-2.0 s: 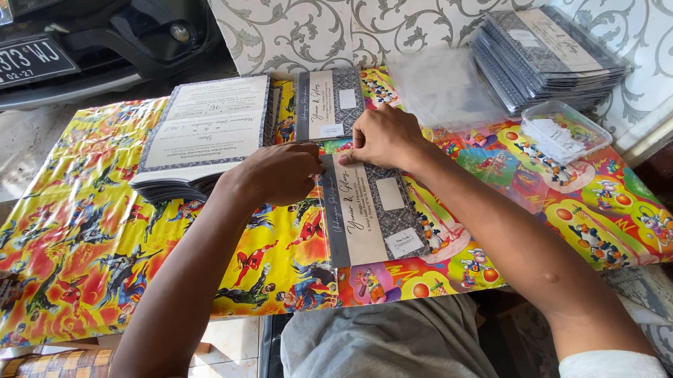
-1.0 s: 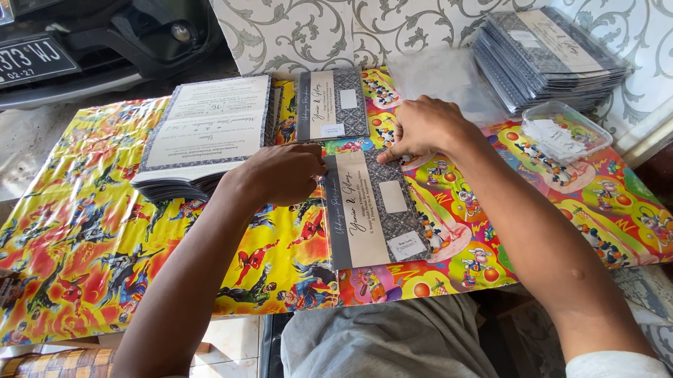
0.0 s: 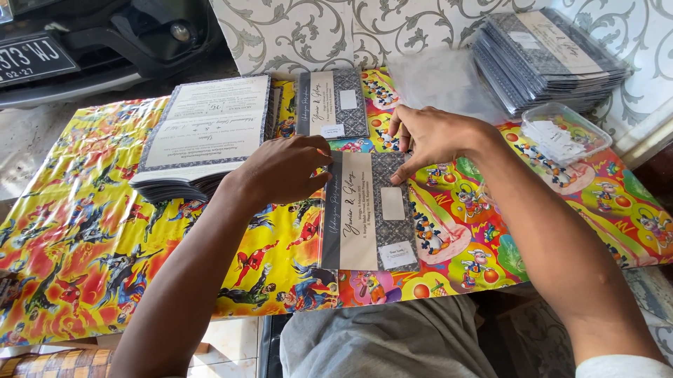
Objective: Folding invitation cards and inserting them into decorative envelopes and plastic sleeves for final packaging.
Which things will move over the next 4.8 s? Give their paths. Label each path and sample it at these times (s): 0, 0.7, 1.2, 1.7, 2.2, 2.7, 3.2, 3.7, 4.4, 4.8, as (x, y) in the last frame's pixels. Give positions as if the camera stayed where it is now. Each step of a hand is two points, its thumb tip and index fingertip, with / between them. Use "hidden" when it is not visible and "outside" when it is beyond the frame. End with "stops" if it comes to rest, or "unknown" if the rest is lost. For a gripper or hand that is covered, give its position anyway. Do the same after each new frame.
navy and cream invitation in plastic sleeve: (368, 209) (361, 81) (315, 54) (325, 67) (327, 69) (331, 96) (333, 92) (319, 78) (325, 77) (328, 90)
left hand: (329, 177)/(333, 168) (326, 121)/(302, 73) (304, 97)/(280, 90) (326, 113)/(284, 75) (324, 119)/(282, 78) (315, 107)/(315, 93) (318, 105)/(317, 90) (303, 93)/(303, 77) (318, 112)/(274, 68) (325, 144)/(297, 76)
right hand: (394, 184)/(396, 139) (404, 78)/(425, 34) (359, 132)/(367, 61) (361, 132)/(369, 84) (363, 129)/(369, 84) (358, 143)/(349, 106) (359, 137)/(351, 111) (360, 157)/(372, 70) (354, 141)/(372, 89) (357, 144)/(367, 103)

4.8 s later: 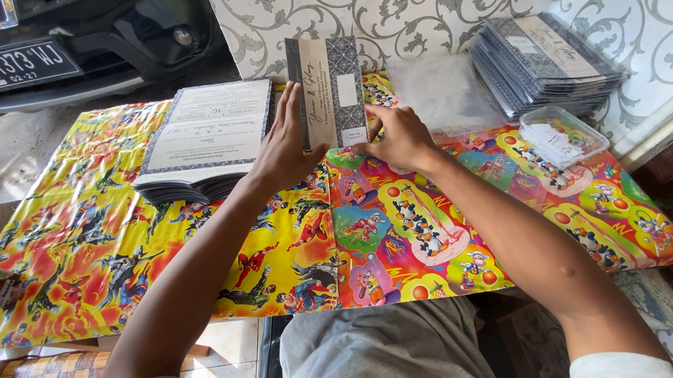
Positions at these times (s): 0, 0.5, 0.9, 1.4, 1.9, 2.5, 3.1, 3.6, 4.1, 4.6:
navy and cream invitation in plastic sleeve: (328, 93) (330, 109) (329, 105) stops
cream invitation card with navy border: (207, 128) (207, 128) (207, 128) (207, 128) (207, 128) (211, 123) (213, 125) (214, 123) (216, 127) (300, 94)
left hand: (325, 146)/(298, 80) (304, 151)/(311, 117) (296, 154)/(305, 138) (297, 154)/(306, 139) (301, 151)/(305, 137) (284, 183)/(250, 165) (261, 164)/(251, 152) (268, 155)/(262, 142) (275, 123)/(268, 115) (329, 114)/(321, 121)
right hand: (357, 147)/(366, 106) (355, 146)/(365, 110) (354, 140)/(363, 118) (356, 140)/(361, 124) (356, 138)/(362, 126) (360, 137)/(366, 134) (356, 139)/(364, 141) (352, 142)/(362, 145) (350, 145)/(359, 145) (352, 108)/(327, 129)

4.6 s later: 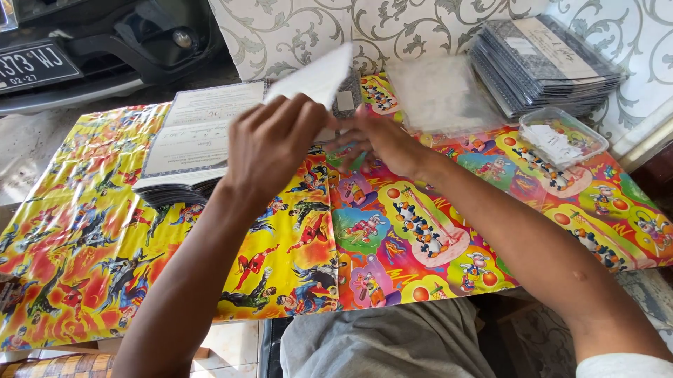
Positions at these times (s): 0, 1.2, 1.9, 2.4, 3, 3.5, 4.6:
cream invitation card with navy border: (300, 97) (353, 211) (335, 148) (341, 127) (342, 127) (314, 85) (327, 89)
left hand: (329, 116)/(321, 123) (342, 132)/(328, 102) (295, 91)/(284, 98) (298, 91)/(285, 100) (297, 99)/(286, 81) (252, 85)/(235, 83) (271, 101)/(266, 80)
right hand: (351, 111)/(326, 131) (365, 117)/(366, 146) (398, 87)/(401, 59) (411, 69)/(406, 61) (422, 60)/(417, 50) (391, 117)/(383, 71) (396, 110)/(385, 87)

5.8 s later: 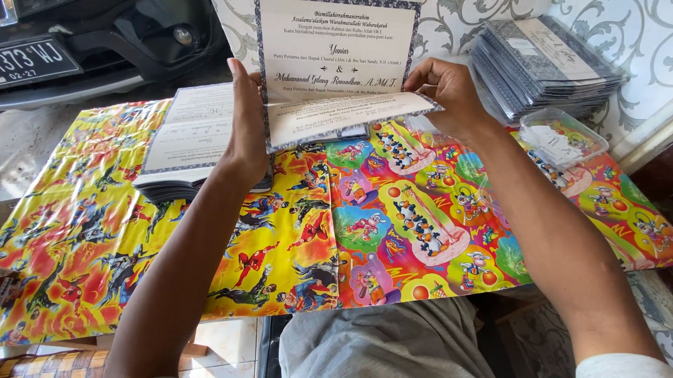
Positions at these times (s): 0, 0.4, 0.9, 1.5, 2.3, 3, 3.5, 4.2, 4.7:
cream invitation card with navy border: (339, 79) (333, 75) (351, 126) (358, 147) (359, 161) stops
left hand: (230, 65)/(282, 73) (248, 70)/(244, 65) (293, 99)/(287, 79) (317, 168)/(307, 120) (324, 194)/(311, 142) (323, 194)/(311, 148) stops
right hand: (399, 110)/(408, 91) (392, 117)/(390, 97) (386, 106)/(387, 84) (385, 134)/(398, 110) (344, 166)/(357, 164) (314, 194)/(339, 188) (310, 200)/(341, 190) (319, 199)/(344, 189) (356, 191)/(374, 183)

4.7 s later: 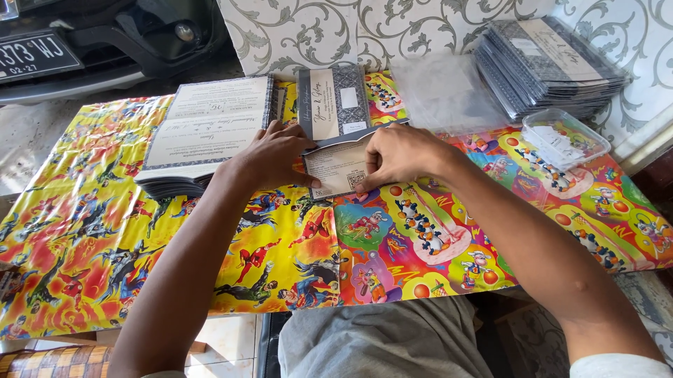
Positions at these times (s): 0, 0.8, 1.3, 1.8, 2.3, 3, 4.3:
cream invitation card with navy border: (366, 161) (366, 160) (366, 161) (364, 156) (365, 161) (365, 160) (372, 189)
left hand: (325, 186)/(315, 144) (324, 184)/(316, 144) (324, 184)/(315, 144) (319, 184)/(315, 145) (323, 186)/(316, 146) (325, 185)/(317, 146) (328, 205)/(327, 164)
right hand: (358, 189)/(376, 181) (439, 171)/(455, 163) (360, 180)/(391, 174) (311, 200)/(342, 192) (314, 198)/(343, 193) (360, 188)/(384, 182) (369, 146)/(370, 144)

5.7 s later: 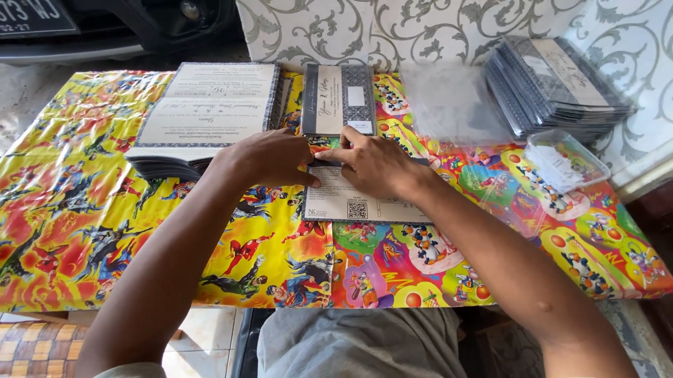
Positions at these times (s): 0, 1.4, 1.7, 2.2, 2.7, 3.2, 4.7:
right hand: (348, 161)/(323, 157) (395, 159)/(386, 164) (412, 157)/(403, 162) (433, 162)/(425, 167) (365, 157)/(362, 147) (344, 167)/(328, 160) (450, 152)/(420, 166)

